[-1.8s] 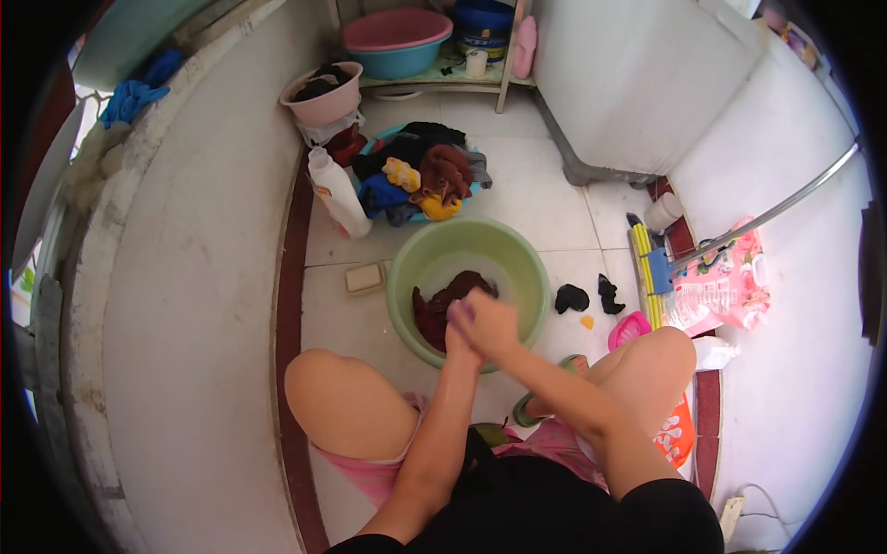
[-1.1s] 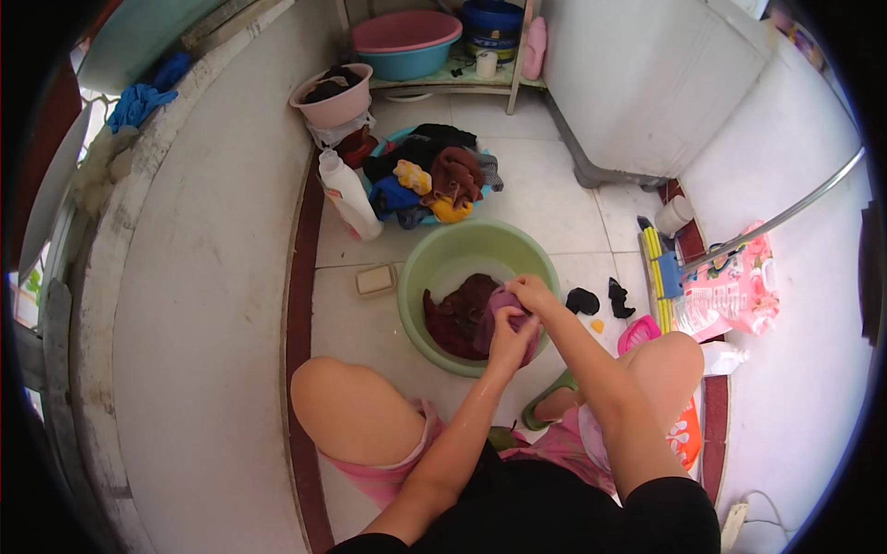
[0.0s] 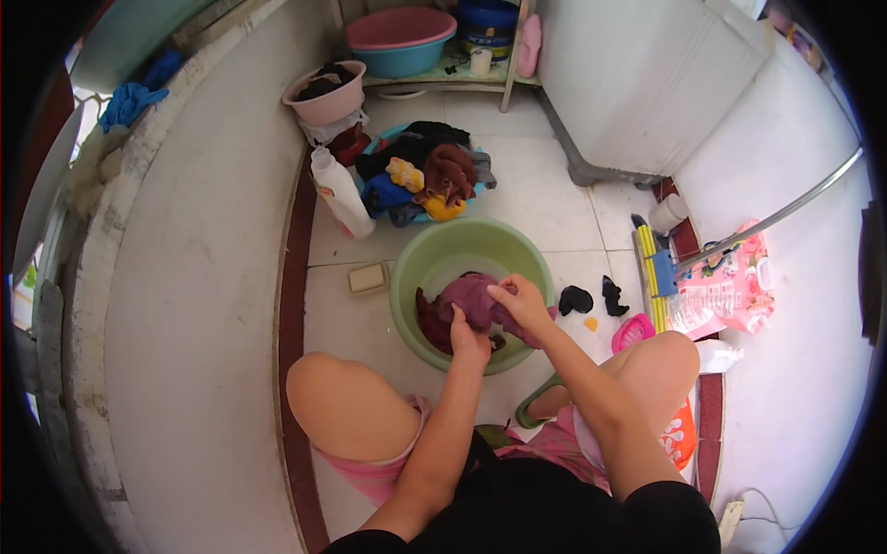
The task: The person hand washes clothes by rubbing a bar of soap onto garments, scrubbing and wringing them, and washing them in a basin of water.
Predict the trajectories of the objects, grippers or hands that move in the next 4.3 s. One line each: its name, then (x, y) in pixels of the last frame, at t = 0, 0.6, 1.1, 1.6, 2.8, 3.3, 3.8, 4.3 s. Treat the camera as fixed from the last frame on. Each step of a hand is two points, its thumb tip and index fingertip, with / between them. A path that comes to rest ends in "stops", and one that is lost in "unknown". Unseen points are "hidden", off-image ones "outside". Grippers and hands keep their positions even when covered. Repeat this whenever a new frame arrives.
purple garment: (475, 299) (462, 299) (450, 310) (509, 306) (450, 317) (474, 312) (457, 323) (492, 298)
left hand: (457, 304)/(475, 293) (438, 307)/(460, 308) (443, 311)/(454, 316) (508, 312)/(521, 306) (472, 302)/(488, 290) (442, 308)/(475, 295) (437, 320)/(448, 325) (469, 299)/(500, 301)
right hand: (497, 284)/(499, 288) (437, 342)/(452, 333) (431, 349)/(436, 343) (505, 261)/(485, 280) (450, 322)/(459, 312) (453, 348)/(455, 338) (434, 364)/(444, 356) (489, 287)/(496, 284)

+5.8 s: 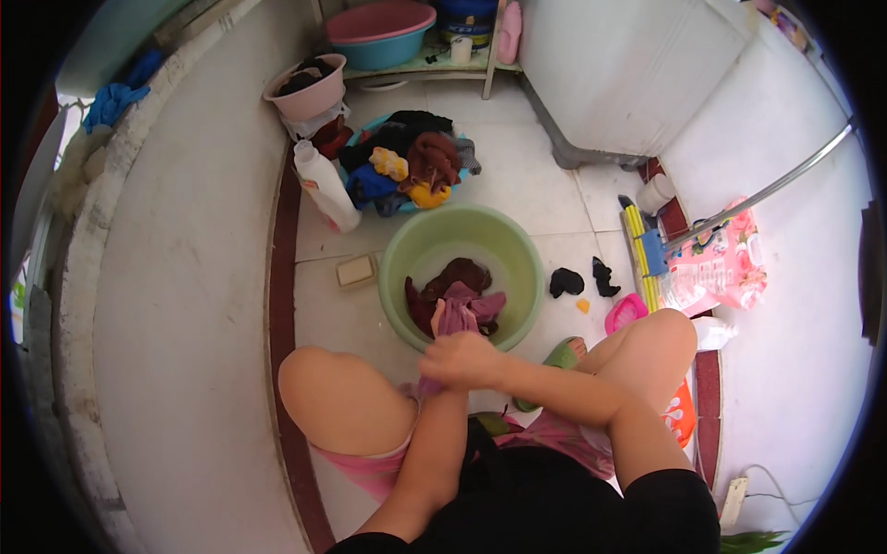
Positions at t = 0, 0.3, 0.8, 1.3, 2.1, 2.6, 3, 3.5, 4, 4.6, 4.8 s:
purple garment: (460, 310) (474, 301) (503, 275) (479, 301) (449, 319) (444, 336) (446, 282) (455, 282) (451, 332) (454, 340) (476, 334)
white soap bar: (355, 270) (355, 270) (355, 270) (355, 270) (355, 270) (355, 270) (367, 271) (367, 297) (440, 297) (457, 311) (494, 267)
left hand: (436, 300)/(458, 293) (466, 287)/(485, 277) (459, 278)/(481, 269) (456, 287)/(481, 276) (470, 300)/(462, 283) (461, 301)/(453, 288) (465, 311)/(461, 299) (475, 310)/(469, 298) (479, 298)/(472, 285) (498, 303)/(488, 287) (499, 301)/(491, 284)
right hand: (442, 349)/(441, 338) (461, 289)/(481, 280) (511, 232)/(513, 238) (472, 289)/(476, 288) (459, 323)/(477, 329) (388, 261)/(386, 257) (370, 294)/(366, 273) (380, 305)/(368, 286) (439, 319)/(437, 278) (450, 333)/(464, 290) (477, 283)/(500, 256)

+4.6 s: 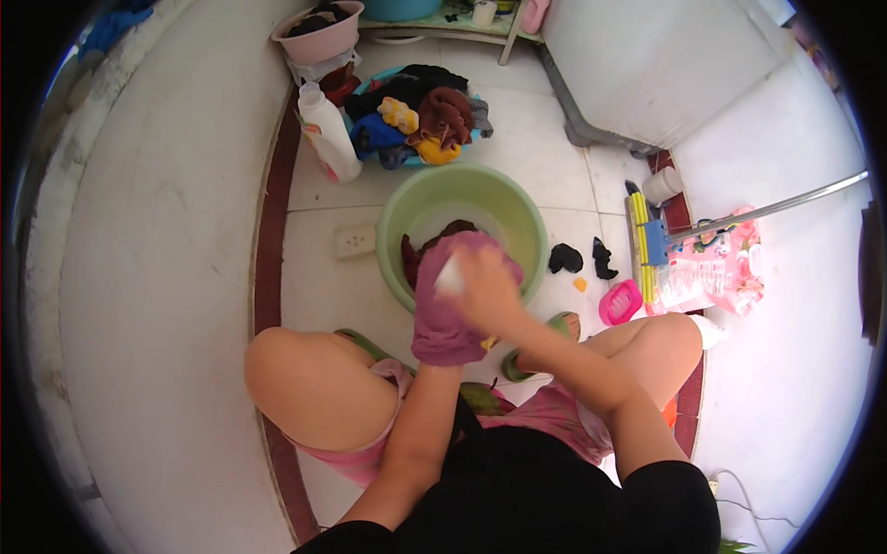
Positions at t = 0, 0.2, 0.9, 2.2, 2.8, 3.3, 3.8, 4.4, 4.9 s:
purple garment: (446, 307) (469, 302) (452, 291) (496, 259) (498, 281) (457, 273) (487, 247) (462, 250) (491, 255)
white soap bar: (452, 276) (493, 231) (450, 206) (357, 232) stops
left hand: (498, 270)/(486, 252) (498, 269)/(490, 249) (478, 268)/(469, 247) (450, 248)/(489, 242) (474, 253)/(485, 246) (444, 260)/(457, 262) (449, 248)/(474, 250) (444, 260)/(464, 239) (475, 250)/(490, 244)
right hand: (441, 299)/(459, 253) (472, 247)/(499, 220) (447, 224)/(449, 208) (532, 223)/(523, 216) (479, 235)/(498, 247) (449, 280)/(467, 289) (501, 226)/(512, 234) (453, 277)/(471, 278) (492, 266)/(496, 228)

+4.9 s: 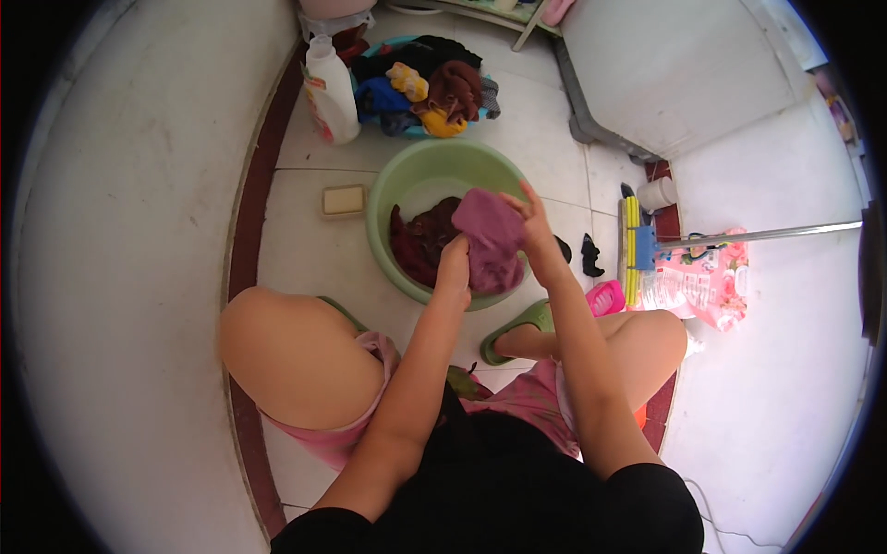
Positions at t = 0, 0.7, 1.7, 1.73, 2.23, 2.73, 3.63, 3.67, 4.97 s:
purple garment: (489, 237) (487, 251) (449, 257) (469, 251) (495, 264) (437, 257) (465, 251) (441, 252) (478, 253)
left hand: (473, 229)/(489, 225) (475, 241)/(497, 234) (433, 240)/(462, 244) (455, 240)/(481, 244) (477, 244)/(497, 237) (454, 246)/(475, 240) (444, 241)/(467, 236) (433, 241)/(456, 239) (470, 251)/(491, 247)
right hand: (489, 248)/(497, 210) (485, 242)/(489, 229) (454, 289)/(462, 281) (480, 263)/(490, 257) (506, 218)/(520, 218) (448, 301)/(459, 293) (456, 258)/(467, 250) (446, 267)/(457, 256) (477, 261)/(489, 262)

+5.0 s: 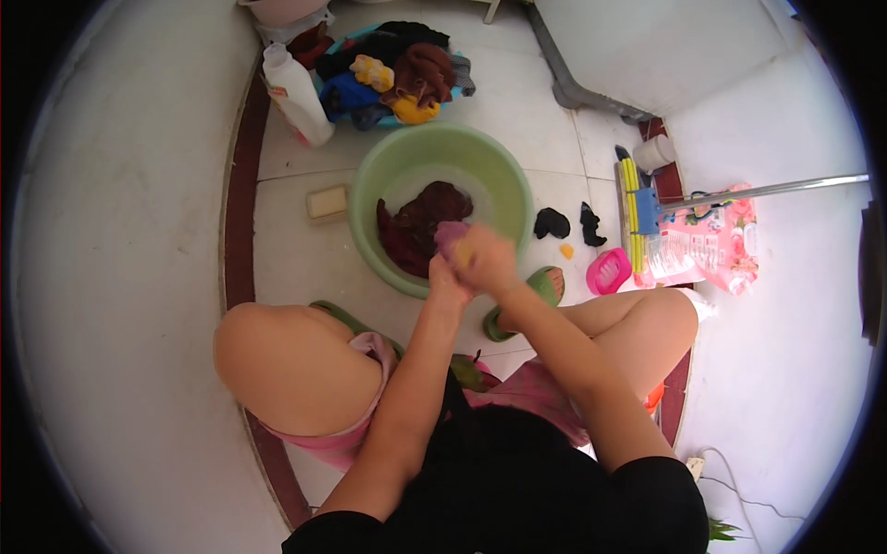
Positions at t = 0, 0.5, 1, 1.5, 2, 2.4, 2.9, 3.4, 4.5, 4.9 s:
purple garment: (452, 240) (461, 242) (452, 222) (417, 258) (456, 244) (457, 251) (493, 178) (455, 148) (408, 214) (423, 206)
dark brown garment: (438, 205) (438, 205) (438, 205) (438, 205) (438, 205) (438, 205) (428, 200) (480, 247) (458, 237) (458, 237)
left hand: (444, 238)/(467, 230) (446, 225)/(456, 218) (408, 210)/(449, 210) (408, 237)/(415, 232) (448, 227)/(465, 220) (424, 236)/(434, 239) (420, 215)/(398, 183) (501, 271)/(495, 269) (400, 206)/(420, 202) (408, 208)/(400, 219)
right hand: (449, 251)/(463, 249) (457, 229)/(465, 237) (429, 275)/(448, 262) (405, 297)/(427, 291) (462, 203)/(446, 200) (473, 258)/(474, 244) (497, 168)/(500, 141) (470, 123)/(471, 114) (411, 241)/(412, 229) (446, 197)/(462, 185)

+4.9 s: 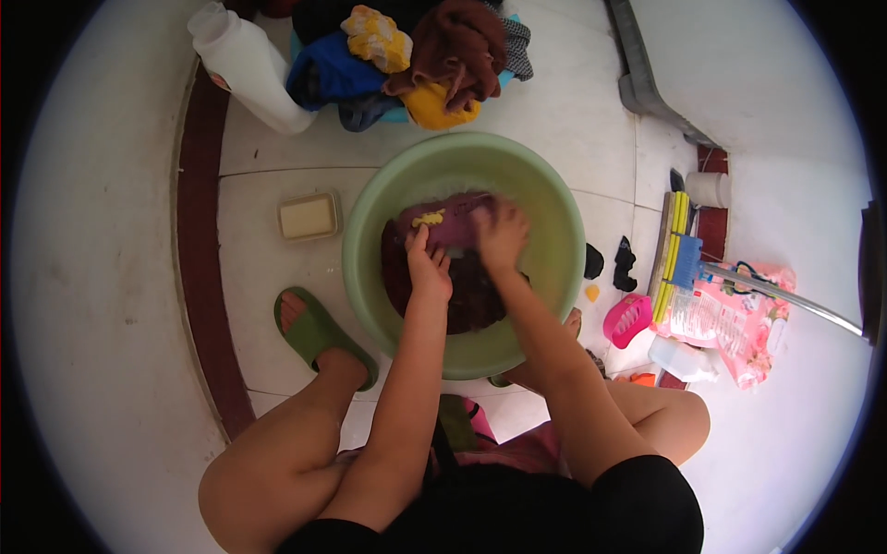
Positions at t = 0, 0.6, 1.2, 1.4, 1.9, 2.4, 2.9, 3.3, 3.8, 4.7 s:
purple garment: (446, 220) (409, 265) (445, 210) (435, 216) (473, 235) (453, 207) (496, 251) (520, 295) (447, 318) (484, 285)
left hand: (426, 227)/(414, 228) (408, 235)/(422, 233) (431, 229)/(405, 230) (421, 220)/(416, 222) (441, 230)/(457, 222) (448, 226)/(416, 221) (469, 240)/(515, 230) (499, 261)/(526, 245) (426, 255)/(458, 255) (488, 277)/(497, 276)
right hand: (477, 212)/(499, 198) (404, 308)/(417, 280) (470, 215)/(477, 189) (448, 255)/(457, 232) (488, 208)/(492, 212) (466, 224)/(486, 203) (521, 283)/(509, 271) (553, 346)/(542, 300) (510, 380)/(502, 353) (510, 342)/(501, 355)

